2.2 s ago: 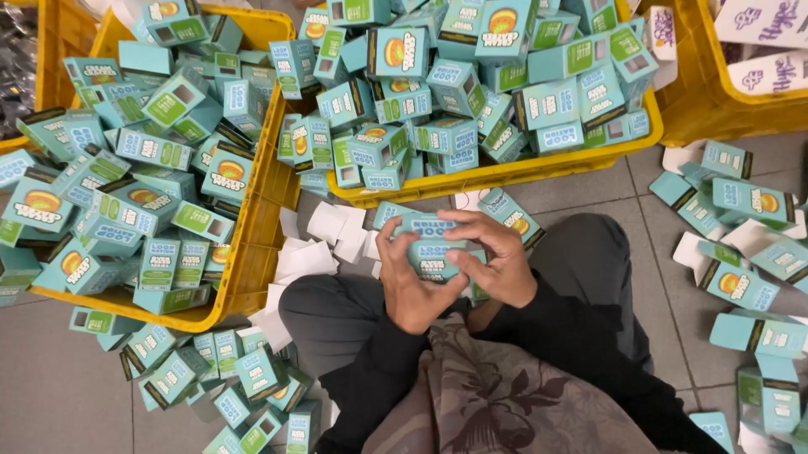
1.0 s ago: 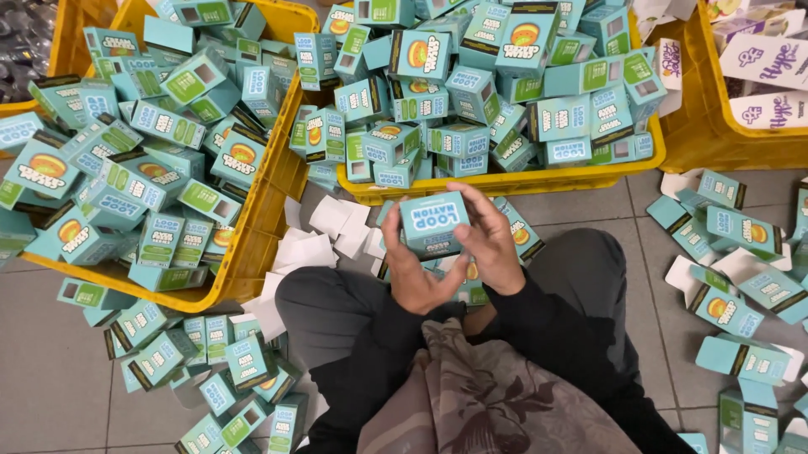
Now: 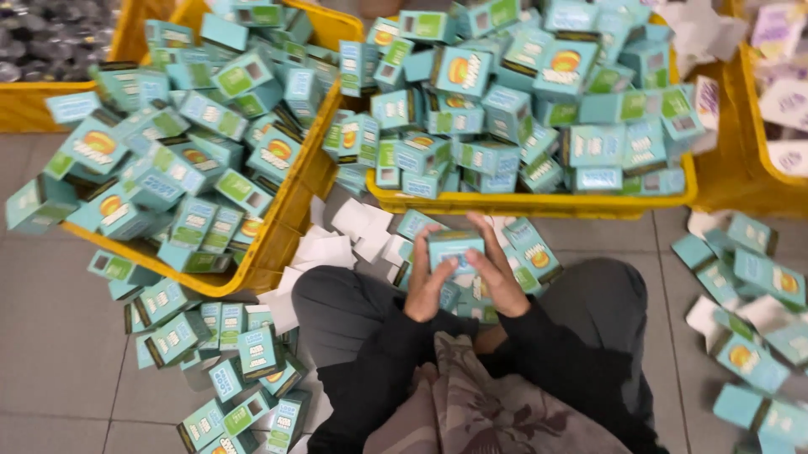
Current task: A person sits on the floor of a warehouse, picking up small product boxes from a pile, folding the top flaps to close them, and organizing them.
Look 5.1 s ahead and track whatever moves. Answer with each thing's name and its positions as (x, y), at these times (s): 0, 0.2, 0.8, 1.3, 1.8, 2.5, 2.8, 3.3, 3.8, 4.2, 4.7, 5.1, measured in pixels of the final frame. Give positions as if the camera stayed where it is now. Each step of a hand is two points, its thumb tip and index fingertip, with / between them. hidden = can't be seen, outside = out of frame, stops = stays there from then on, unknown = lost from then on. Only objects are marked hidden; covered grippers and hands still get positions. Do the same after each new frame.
teal cream cracker box: (454, 252) (448, 270) (341, 183) outside (251, 2) (251, 2) (251, 2) (251, 2) (251, 2) hidden hidden hidden
teal cream cracker box: (419, 228) (419, 228) (419, 228) (419, 228) (419, 228) (425, 222) (434, 235) (489, 276) (481, 282) (505, 295) (513, 308) (521, 306)
left hand: (465, 254)/(439, 221) (436, 253)/(427, 251) (353, 203)/(316, 165) (238, 2)/(186, 6) (291, 52)/(254, 18) (376, 229)/(371, 221) (381, 234)/(380, 230) (453, 272)/(449, 251) (450, 257)/(429, 246) (455, 264)/(442, 235) (463, 275)/(465, 263) (470, 279)/(456, 251)
right hand: (468, 249)/(470, 211) (455, 299)/(460, 241) (467, 280)/(463, 256) (472, 281)/(469, 261) (481, 274)/(477, 258) (425, 243)/(443, 216) (435, 242)/(439, 229) (478, 248)/(479, 230) (493, 258)/(482, 238) (473, 271)/(481, 233) (481, 262)/(483, 274) (485, 269)/(500, 228)

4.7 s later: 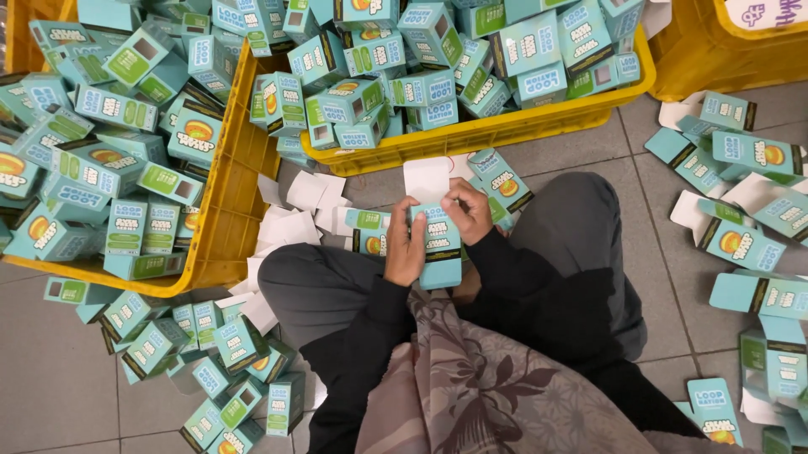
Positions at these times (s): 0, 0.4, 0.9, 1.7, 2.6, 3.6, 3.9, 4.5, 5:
teal cream cracker box: (434, 230) (432, 227) (436, 228) (431, 228) (435, 225) (436, 234) (421, 230) (420, 231) (405, 219)
left hand: (417, 214)/(420, 203) (423, 217)/(406, 191) (447, 232)/(409, 192) (455, 240)/(395, 185) (464, 240)/(414, 188) (432, 218)/(413, 191) (382, 212)/(404, 206) (384, 215)/(408, 213) (370, 205)/(395, 200)
right hand: (443, 199)/(450, 212) (444, 204)/(455, 158) (438, 200)/(436, 193) (439, 201)/(429, 194) (438, 209)/(432, 195) (456, 198)/(435, 162) (445, 208)/(431, 174) (437, 213)/(426, 195) (422, 218)/(414, 180)

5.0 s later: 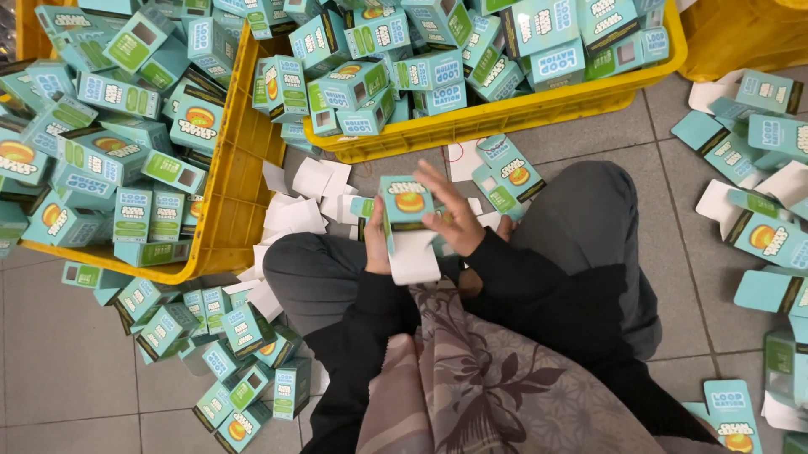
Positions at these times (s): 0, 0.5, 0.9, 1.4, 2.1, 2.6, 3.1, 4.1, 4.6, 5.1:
teal cream cracker box: (408, 212) (393, 217) (391, 222) (389, 225) (306, 219) (294, 228) (309, 218) (388, 248) (401, 261) (398, 234)
white cardboard insert: hidden hidden hidden hidden (355, 208) (355, 208) (357, 192) (404, 178) (417, 194) (412, 184)
left hand: (373, 198)/(399, 192) (367, 204)/(394, 201) (355, 213)/(376, 200) (361, 209)/(363, 216) (282, 215)/(314, 201) (272, 217)/(316, 199) (276, 209)/(325, 190) (396, 225)/(384, 185) (404, 242)/(397, 187) (378, 203)/(389, 211)
right hand: (420, 215)/(413, 175) (411, 223)/(411, 203) (415, 222)/(419, 214) (414, 243)/(425, 221) (403, 209)/(398, 198) (354, 190)/(350, 170) (356, 196)/(361, 170) (417, 206)/(413, 144) (414, 222)/(418, 165) (422, 219)/(398, 180)

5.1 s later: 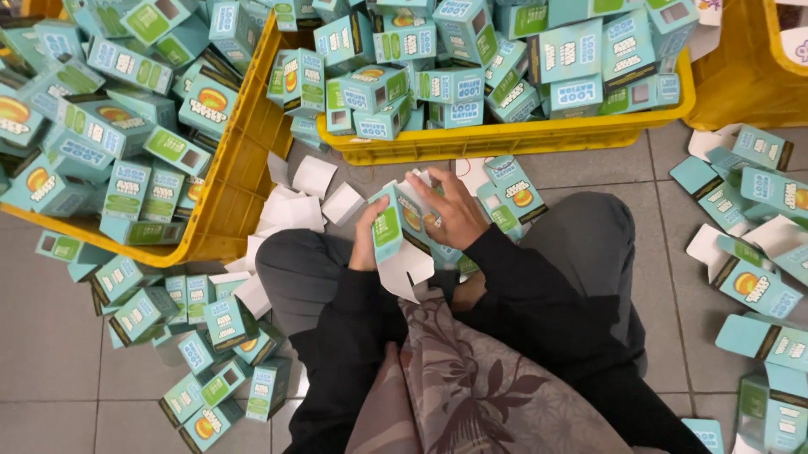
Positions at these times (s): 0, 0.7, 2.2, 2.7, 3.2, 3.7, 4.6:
teal cream cracker box: (398, 231) (383, 220) (383, 208) (393, 208) (382, 210) (418, 218) (417, 225)
white cardboard insert: (420, 180) (445, 170) hidden hidden (377, 222) (415, 218) (417, 213)
left hand: (382, 198)/(390, 207) (340, 189)/(380, 193) (365, 181)/(378, 169) (377, 185)/(389, 177) (346, 169)/(377, 171) (346, 182)/(390, 173) (401, 241)/(394, 206)
right hand: (425, 216)/(408, 174) (434, 187)/(452, 148) (432, 232)/(404, 220) (418, 239)/(424, 243) (442, 233)/(380, 229) (421, 236)/(407, 175) (430, 243)/(426, 190)

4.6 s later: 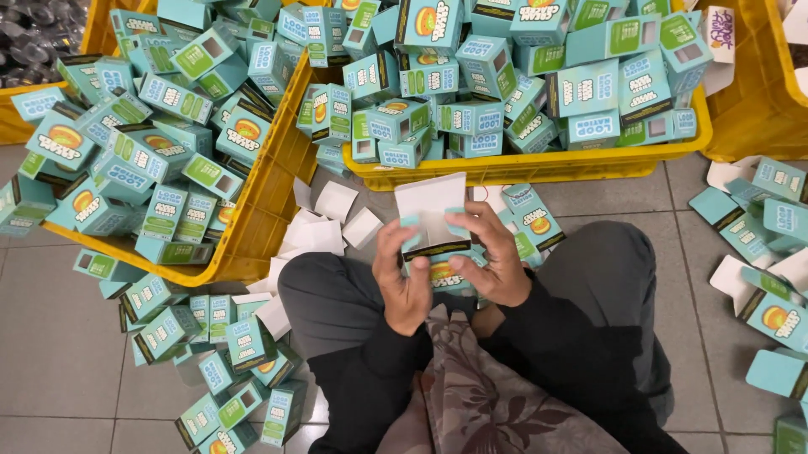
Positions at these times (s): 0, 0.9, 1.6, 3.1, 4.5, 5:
teal cream cracker box: (436, 242) (447, 254) (443, 250) (450, 255) (447, 251) (439, 242)
left hand: (420, 256)/(414, 225) (483, 286)/(426, 230) (462, 272)/(406, 222) (459, 253)/(418, 223) (466, 265)/(414, 240) (456, 251)/(395, 219)
right hand: (448, 259)/(444, 210) (446, 249)/(462, 234) (458, 227)/(447, 215) (455, 236)/(457, 220) (454, 252)/(449, 246) (477, 271)/(471, 225)

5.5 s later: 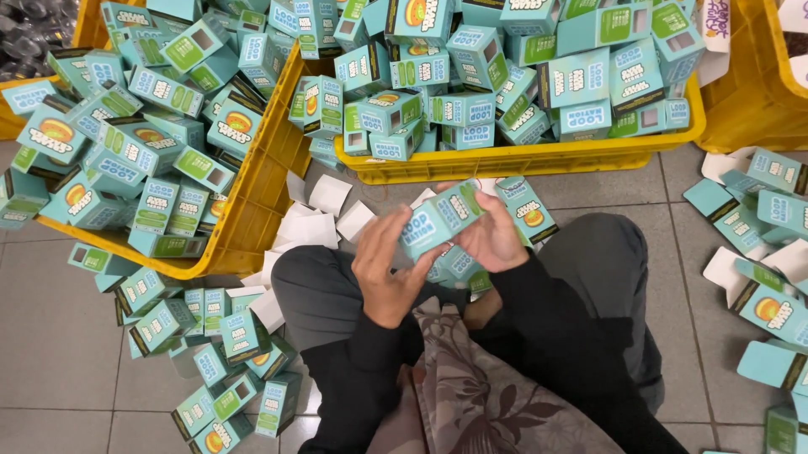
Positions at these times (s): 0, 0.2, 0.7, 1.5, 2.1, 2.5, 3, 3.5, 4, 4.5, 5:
teal cream cracker box: (441, 219) (433, 221) (376, 208) outside (119, 6) (139, 21) (164, 40) stops
teal cream cracker box: hidden hidden (443, 234) (444, 239) (454, 239) (450, 227) (425, 236) (442, 242) (444, 247) (451, 266) (445, 252)
left hand: (447, 245)/(408, 210) (443, 238)/(409, 206) (382, 228)/(368, 185) (100, 23)/outside (355, 177)/(306, 153) (426, 232)/(388, 216) (434, 241)/(428, 231) (435, 230)/(428, 234) (437, 233)/(418, 196) (437, 244)/(436, 228) (476, 269)/(403, 203)
right hand: (480, 193)/(439, 183) (469, 191)/(433, 213) (462, 191)/(452, 185) (447, 228)/(447, 209) (467, 238)/(480, 207) (464, 226)/(462, 209) (453, 221)/(437, 210) (470, 219)/(456, 196) (459, 226)/(453, 188) (464, 234)/(482, 221) (457, 222)/(457, 202)

